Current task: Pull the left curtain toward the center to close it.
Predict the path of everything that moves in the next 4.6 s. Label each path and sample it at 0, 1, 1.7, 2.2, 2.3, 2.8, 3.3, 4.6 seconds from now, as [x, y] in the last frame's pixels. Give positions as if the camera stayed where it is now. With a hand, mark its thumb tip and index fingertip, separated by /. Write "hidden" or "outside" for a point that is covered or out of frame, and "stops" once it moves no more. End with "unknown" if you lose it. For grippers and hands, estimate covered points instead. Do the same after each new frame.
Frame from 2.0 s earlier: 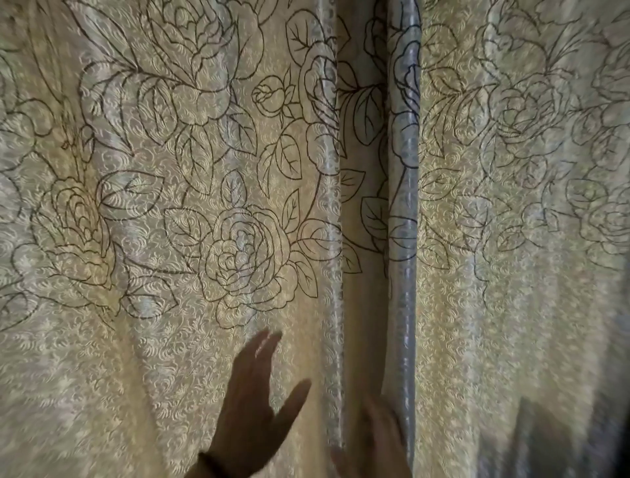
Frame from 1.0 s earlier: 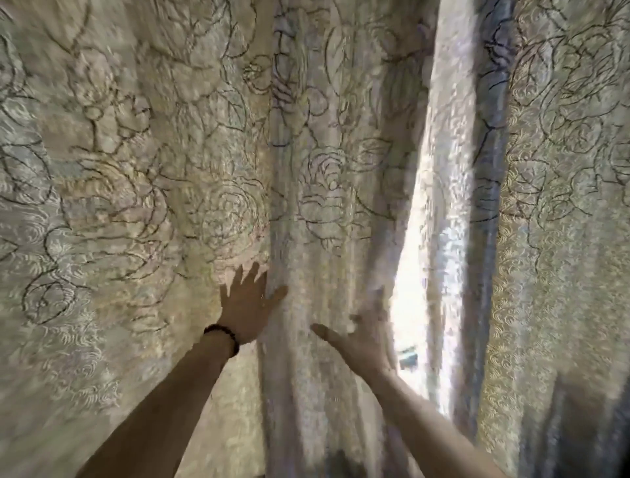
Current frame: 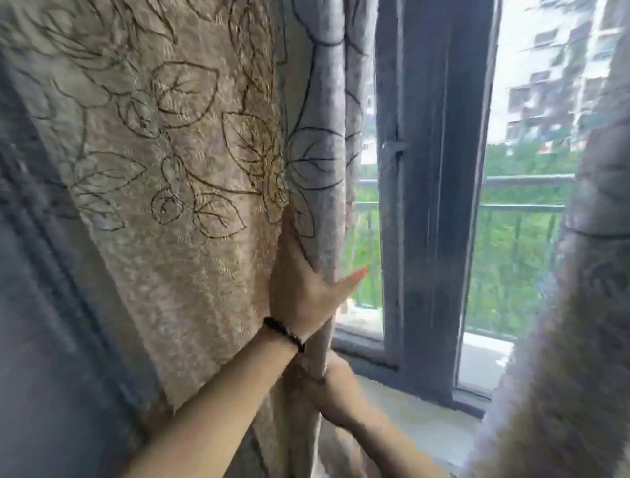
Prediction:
floral patterned curtain: [226, 217] [79, 224] [42, 212] [15, 216] [11, 215] outside outside [14, 246]
left hand: [366, 271]/[293, 213] [164, 311]/[109, 266] [85, 271]/[50, 234] [49, 265]/[16, 230] [44, 264]/[12, 229] [23, 260]/[3, 224] [41, 263]/[22, 235] [37, 286]/[20, 258]
right hand: [295, 373]/[297, 358] [113, 177]/[130, 118] [51, 176]/[50, 148] [13, 182]/[13, 154] [8, 182]/[7, 155] outside outside [33, 226]/[48, 207]

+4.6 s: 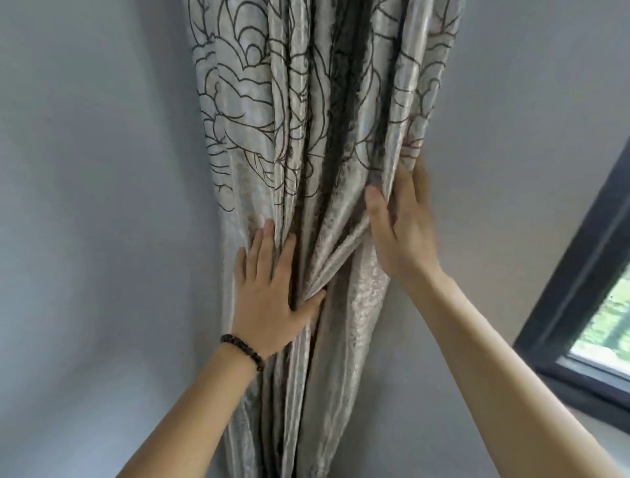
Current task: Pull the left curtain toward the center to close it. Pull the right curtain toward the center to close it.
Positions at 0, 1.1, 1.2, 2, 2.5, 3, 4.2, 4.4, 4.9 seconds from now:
floral patterned curtain: [310, 217] outside stops
left hand: [320, 288]/[290, 235] outside unknown

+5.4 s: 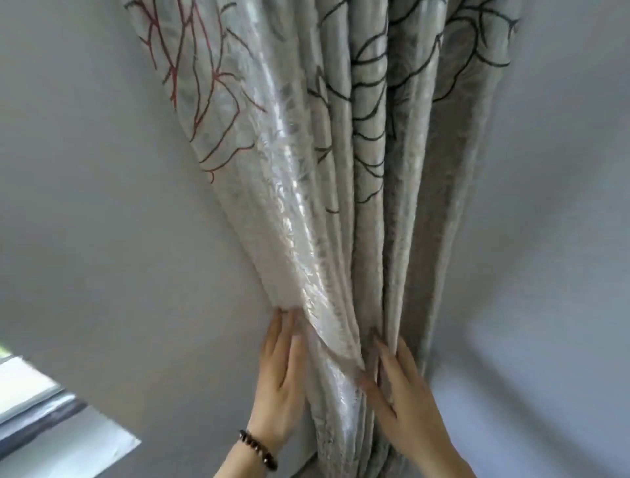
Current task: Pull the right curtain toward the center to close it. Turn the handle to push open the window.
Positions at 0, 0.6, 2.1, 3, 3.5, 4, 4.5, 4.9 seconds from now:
floral patterned curtain: [354, 197] [237, 359] hidden hidden hidden hidden hidden hidden
left hand: [299, 335]/[294, 306] outside unknown
right hand: [364, 371]/[373, 329] outside unknown

